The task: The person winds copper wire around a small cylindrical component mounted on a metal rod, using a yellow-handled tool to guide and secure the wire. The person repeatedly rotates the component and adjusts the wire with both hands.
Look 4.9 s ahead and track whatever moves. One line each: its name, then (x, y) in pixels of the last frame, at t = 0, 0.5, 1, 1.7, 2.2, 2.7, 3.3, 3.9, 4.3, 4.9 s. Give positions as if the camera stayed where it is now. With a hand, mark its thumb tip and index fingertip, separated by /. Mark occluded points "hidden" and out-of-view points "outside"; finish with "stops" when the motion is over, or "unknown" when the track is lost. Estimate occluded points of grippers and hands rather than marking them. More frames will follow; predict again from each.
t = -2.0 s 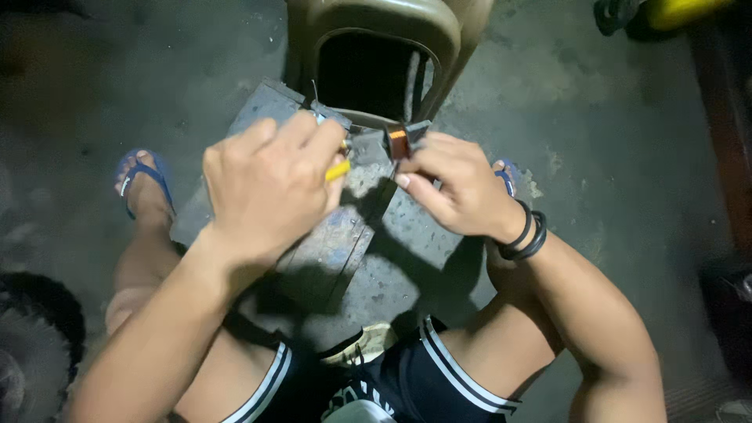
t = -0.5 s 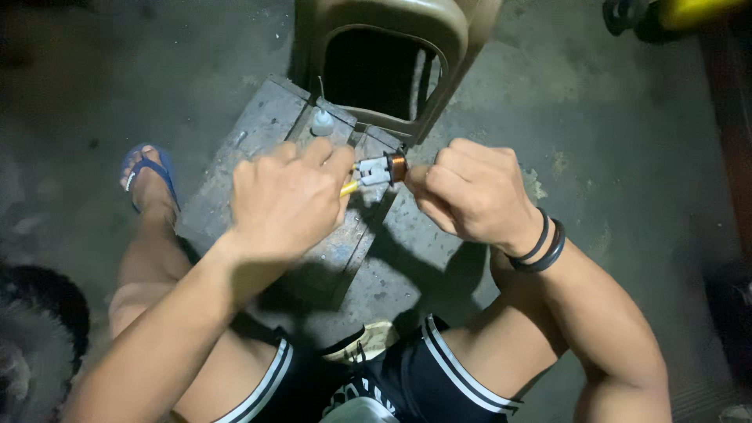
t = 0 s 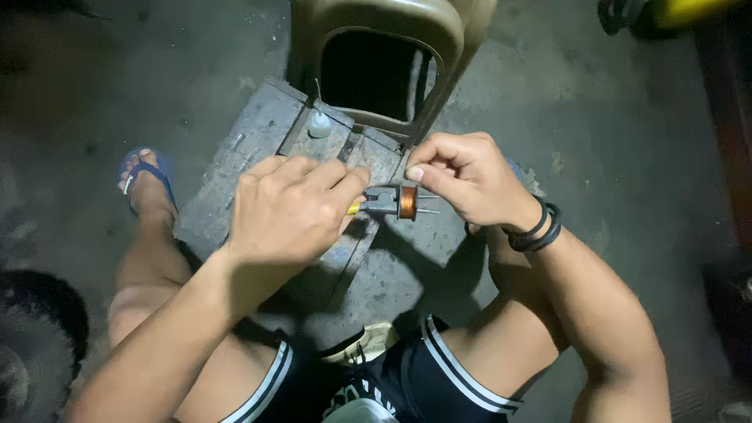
yellow-handled needle-nose pliers: (371, 201) (366, 172) (361, 179) (364, 182) (362, 189) (361, 191) (364, 191) stops
small bobbin wound with copper wire: (407, 202) (402, 156) (391, 159) (392, 167) (390, 173) (387, 176) (392, 178) stops
left hand: (356, 185)/(360, 175) (364, 189)/(351, 167) (361, 204)/(355, 179) (359, 198)/(354, 180) (352, 213)/(344, 188) (349, 217)/(344, 196) (350, 211)/(343, 195) (335, 191)/(341, 201) (341, 196)/(338, 199) (359, 204)/(343, 195)
right hand: (410, 169)/(412, 177) (412, 170)/(421, 174) (407, 183)/(404, 185) (408, 194)/(405, 190) (410, 198)/(408, 201) (412, 207)/(410, 208) stops

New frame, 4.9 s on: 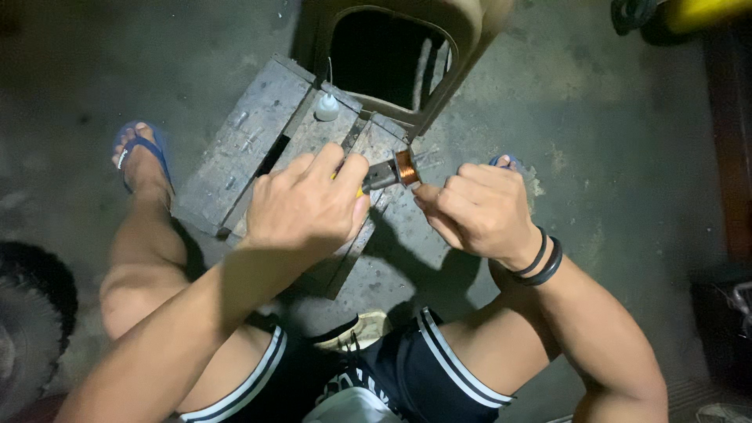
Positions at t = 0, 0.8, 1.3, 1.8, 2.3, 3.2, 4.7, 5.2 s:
yellow-handled needle-nose pliers: (375, 177) (372, 172) (373, 165) (376, 165) (363, 161) (383, 188) (387, 210) (363, 150)
small bobbin wound with copper wire: (405, 167) (404, 161) (408, 156) (415, 156) (399, 150) (417, 185) (425, 210) (401, 142)
left hand: (366, 192)/(350, 182) (351, 196)/(341, 181) (313, 170)/(354, 131) (338, 168)/(334, 160) (344, 162)/(318, 163) (365, 177)/(335, 184) (330, 185)/(343, 200) (338, 133)/(317, 149)
right hand: (421, 199)/(419, 197) (415, 210)/(418, 204) (420, 197)/(433, 201) (417, 204)/(424, 204) (414, 210)/(425, 207) (444, 167)/(441, 167) (438, 117)/(434, 124) (401, 189)/(400, 186)

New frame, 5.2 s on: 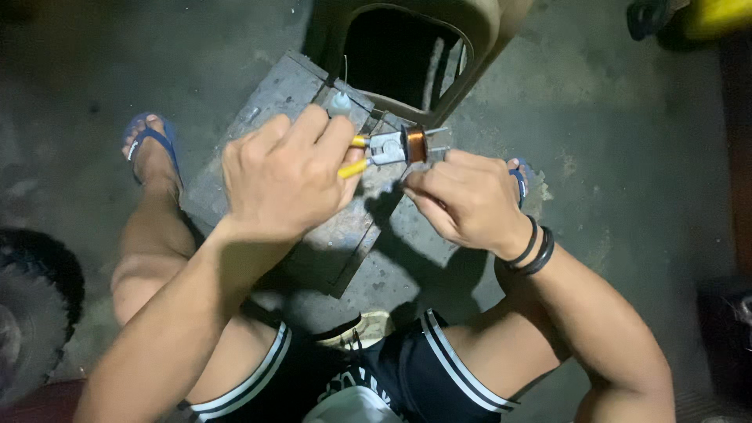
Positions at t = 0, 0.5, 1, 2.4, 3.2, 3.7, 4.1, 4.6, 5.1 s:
yellow-handled needle-nose pliers: (376, 150) (384, 176) (379, 149) (377, 135) (394, 162) (395, 161) (385, 115) (400, 187) (391, 138)
small bobbin wound with copper wire: (415, 143) (420, 173) (417, 146) (416, 133) (428, 163) (435, 161) (420, 111) (434, 190) (432, 135)
left hand: (351, 132)/(330, 148) (349, 157)/(340, 172) (355, 130)/(337, 144) (352, 134)/(335, 135) (370, 148)/(355, 154) (360, 146)/(349, 156) (362, 118)/(344, 118) (372, 175)/(359, 180) (368, 138)/(345, 140)
right hand: (412, 190)/(411, 188) (453, 161)/(459, 178) (411, 165)/(420, 171) (427, 137)/(419, 144) (444, 153)/(440, 155) (435, 148)/(427, 152) (426, 151)/(427, 157) (448, 140)/(441, 144) (427, 159)/(428, 167)

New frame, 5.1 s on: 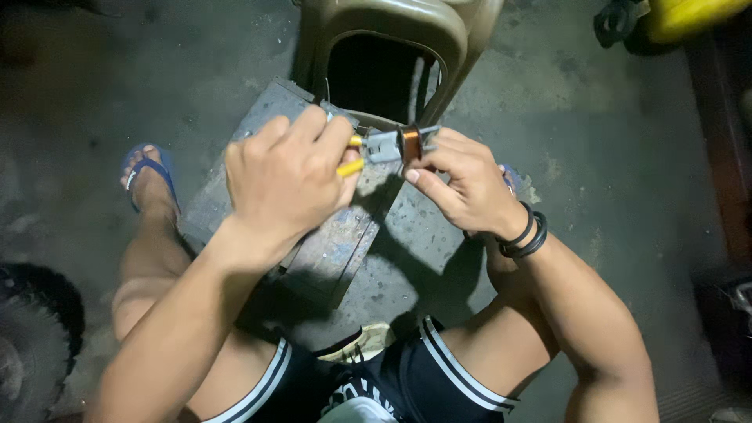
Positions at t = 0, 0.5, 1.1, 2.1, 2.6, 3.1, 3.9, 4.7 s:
yellow-handled needle-nose pliers: (372, 149) (377, 167) (374, 168) (385, 204) (362, 152) (367, 162) (359, 141) (386, 196)
small bobbin wound with copper wire: (410, 145) (411, 161) (415, 162) (424, 204) (400, 143) (404, 157) (396, 130) (421, 190)
left hand: (351, 151)/(329, 154) (351, 158)/(337, 171) (345, 165)/(329, 169) (358, 193)/(342, 201) (322, 149)/(314, 157) (330, 149)/(325, 160) (316, 143)/(314, 149) (345, 171)/(341, 196)
right hand: (408, 167)/(409, 175) (432, 179)/(428, 181) (411, 171)/(420, 180) (419, 153)/(413, 155) (410, 181)/(411, 191) (445, 169)/(440, 191) (413, 187)/(417, 194) (481, 155)/(449, 171)

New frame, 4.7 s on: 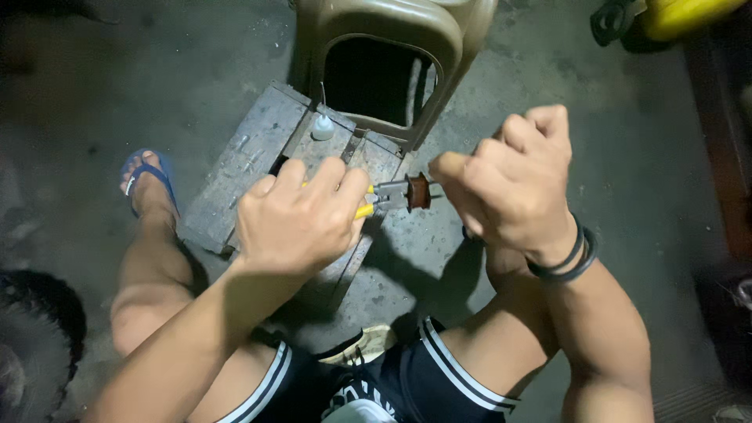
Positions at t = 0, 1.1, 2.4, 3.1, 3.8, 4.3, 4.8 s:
yellow-handled needle-nose pliers: (382, 197) (387, 204) (368, 166) (381, 221) (373, 176) (394, 218) (368, 153)
small bobbin wound with copper wire: (417, 192) (422, 204) (405, 159) (418, 222) (406, 169) (433, 218) (403, 143)
left hand: (341, 173)/(337, 198) (329, 184)/(342, 202) (320, 168)/(323, 170) (356, 197)/(333, 218) (333, 161)/(331, 177) (348, 207)/(346, 217) (323, 150)/(320, 157)
right hand: (475, 156)/(444, 172) (442, 152)/(443, 162) (414, 194)/(419, 202) (429, 181)/(429, 192) (430, 184)/(435, 196) (429, 170)/(434, 180) (426, 190)/(431, 201)

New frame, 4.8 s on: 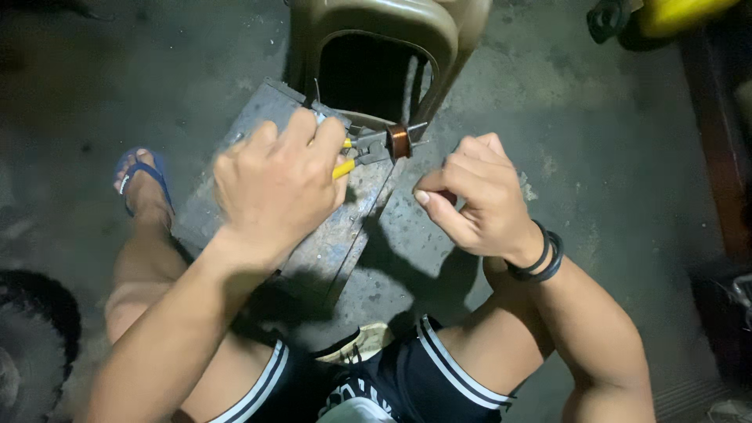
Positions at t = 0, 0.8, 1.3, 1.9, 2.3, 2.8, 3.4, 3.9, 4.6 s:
yellow-handled needle-nose pliers: (363, 150) (378, 175) (375, 169) (392, 195) (378, 156) (370, 150) (383, 178) (385, 189) (365, 171)
small bobbin wound with copper wire: (398, 141) (417, 166) (408, 163) (431, 193) (414, 147) (405, 139) (418, 172) (421, 181) (400, 157)
left hand: (318, 147)/(315, 155) (324, 156)/(326, 182) (340, 146)/(333, 169) (365, 174)/(348, 191) (341, 158)/(334, 159) (332, 154)/(328, 153) (350, 174)/(344, 174) (359, 188)/(350, 180) (358, 182)/(343, 171)
right hand: (422, 188)/(426, 199) (422, 173)/(433, 188) (432, 174)/(432, 180) (432, 159)/(431, 173) (421, 173)/(426, 179) (443, 176)/(442, 189) (480, 151)/(452, 165) (474, 139)/(455, 160) (416, 161)/(419, 170)

